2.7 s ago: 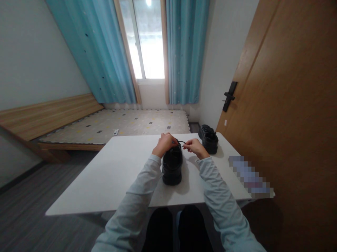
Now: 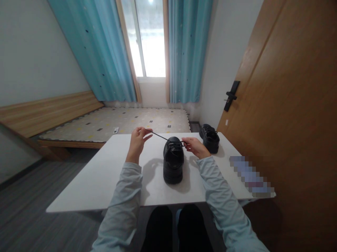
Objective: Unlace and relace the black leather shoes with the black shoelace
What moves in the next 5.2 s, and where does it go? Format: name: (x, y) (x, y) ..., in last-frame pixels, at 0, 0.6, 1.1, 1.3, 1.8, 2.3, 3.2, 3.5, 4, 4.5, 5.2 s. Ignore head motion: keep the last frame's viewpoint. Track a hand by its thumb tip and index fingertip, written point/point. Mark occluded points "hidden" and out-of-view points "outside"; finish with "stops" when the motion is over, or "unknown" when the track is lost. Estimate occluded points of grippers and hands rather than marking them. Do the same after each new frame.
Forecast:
left hand: (145, 127)/(145, 130) (159, 126)/(157, 128) (175, 136)/(176, 137) (175, 139)/(174, 138) (174, 144)/(174, 143) (175, 144)/(173, 145) (171, 139)/(170, 140) (160, 128)/(157, 130) (160, 135)/(158, 136) (167, 146)/(166, 147) (167, 147)/(167, 144)
right hand: (182, 139)/(184, 143) (181, 140)/(181, 140) (177, 138)/(176, 137) (178, 139)/(176, 139) (179, 141)/(175, 143) (177, 144)/(174, 141) (175, 143)/(175, 141) (174, 141)/(174, 141) (169, 150)/(171, 149) (171, 145)/(170, 146) (171, 146)/(169, 147)

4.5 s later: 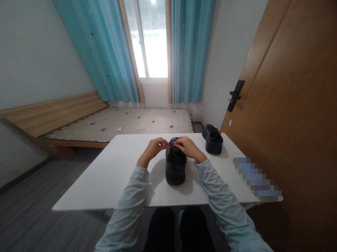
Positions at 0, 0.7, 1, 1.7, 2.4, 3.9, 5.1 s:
black shoelace: (173, 146) (171, 147) (171, 148) (173, 147) (177, 145) (182, 144) (181, 145)
left hand: (170, 147)/(169, 147) (170, 147)/(170, 144) (170, 147)/(169, 145) (170, 143)/(168, 146) (170, 141)/(166, 142) (176, 148)/(179, 148) (179, 149)/(181, 147)
right hand: (174, 145)/(173, 146) (174, 147)/(172, 147) (175, 147)/(172, 147) (177, 145)/(177, 147) (190, 138)/(191, 139) (194, 133)/(195, 134) (185, 148)/(184, 145)

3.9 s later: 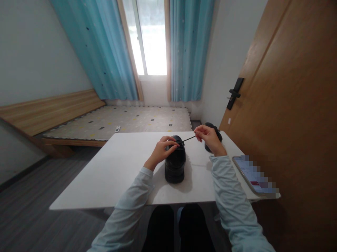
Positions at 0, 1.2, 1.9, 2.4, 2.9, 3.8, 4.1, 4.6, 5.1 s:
black shoelace: (182, 142) (181, 144) (179, 144) (178, 145) (177, 146) stops
left hand: (176, 146)/(179, 146) (179, 148)/(181, 146) (179, 146)/(179, 146) (176, 142)/(174, 147) (176, 145)/(173, 150) (173, 141)/(170, 143) (173, 142)/(170, 144) (168, 142)/(167, 145) (167, 143)/(165, 146)
right hand: (194, 131)/(195, 133) (185, 146)/(184, 144) (180, 150)/(180, 145) (182, 152)/(180, 142) (182, 151)/(180, 146) (177, 140)/(180, 141) (176, 142)/(180, 142) (181, 142)/(186, 143) (182, 145)/(186, 146)

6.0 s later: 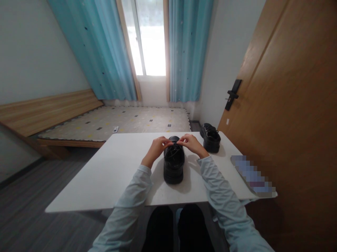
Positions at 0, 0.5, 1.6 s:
left hand: (173, 144)/(172, 144) (169, 143)/(169, 145) (163, 145)/(164, 146)
right hand: (177, 142)/(179, 143) (177, 143)/(182, 145) (183, 144)/(188, 146)

